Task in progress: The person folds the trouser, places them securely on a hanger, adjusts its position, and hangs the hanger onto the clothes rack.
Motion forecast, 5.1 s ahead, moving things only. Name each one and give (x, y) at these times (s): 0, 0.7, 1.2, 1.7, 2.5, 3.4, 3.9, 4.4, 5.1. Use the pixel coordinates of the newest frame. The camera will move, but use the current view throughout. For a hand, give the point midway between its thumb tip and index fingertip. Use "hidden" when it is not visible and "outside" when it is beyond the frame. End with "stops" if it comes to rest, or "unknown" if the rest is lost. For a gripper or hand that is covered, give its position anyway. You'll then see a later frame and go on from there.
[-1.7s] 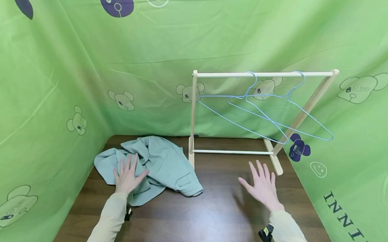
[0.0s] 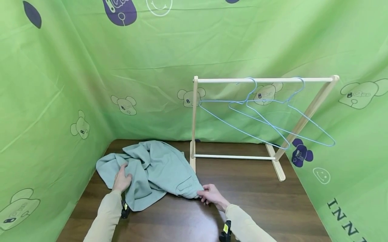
pale green trousers: (153, 171) (162, 172) (193, 176) (191, 180) (195, 180) (198, 185) stops
left hand: (138, 168) (136, 164) (127, 163) (140, 162) (144, 172) (137, 171) (139, 171) (141, 164) (143, 176)
right hand: (207, 194) (236, 165) (282, 156) (276, 194) (278, 177) (288, 195) (285, 205) (289, 189) (299, 190)

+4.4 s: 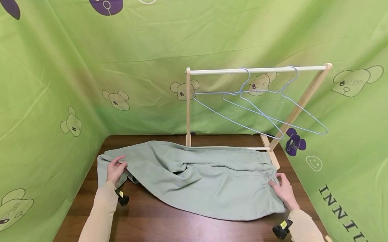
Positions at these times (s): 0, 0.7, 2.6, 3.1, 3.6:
left hand: (136, 160) (139, 171) (112, 129) unknown
right hand: (283, 178) (293, 179) (286, 190) stops

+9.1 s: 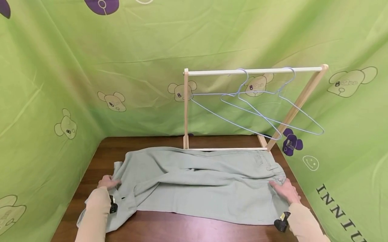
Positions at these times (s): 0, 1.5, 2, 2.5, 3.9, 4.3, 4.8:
left hand: (126, 181) (111, 178) (110, 183) unknown
right hand: (290, 180) (289, 177) (287, 173) (284, 168) (296, 169) (275, 169) (269, 172)

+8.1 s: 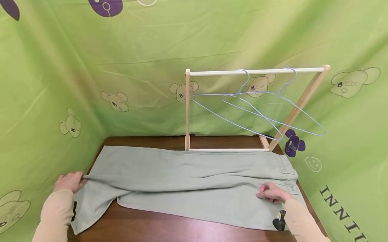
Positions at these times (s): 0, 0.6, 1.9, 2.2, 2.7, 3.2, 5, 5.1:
left hand: (96, 180) (132, 172) (175, 167) (175, 165) (176, 157) (173, 162) (185, 163) (184, 164)
right hand: (269, 195) (270, 197) (238, 171) (238, 172) (240, 166) (240, 166) (242, 148) unknown

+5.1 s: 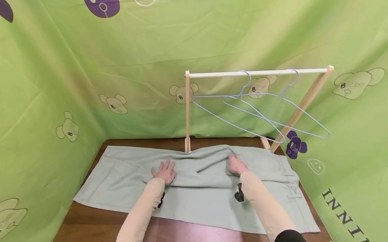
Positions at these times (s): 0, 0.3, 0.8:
left hand: (184, 166) (159, 165) (137, 171)

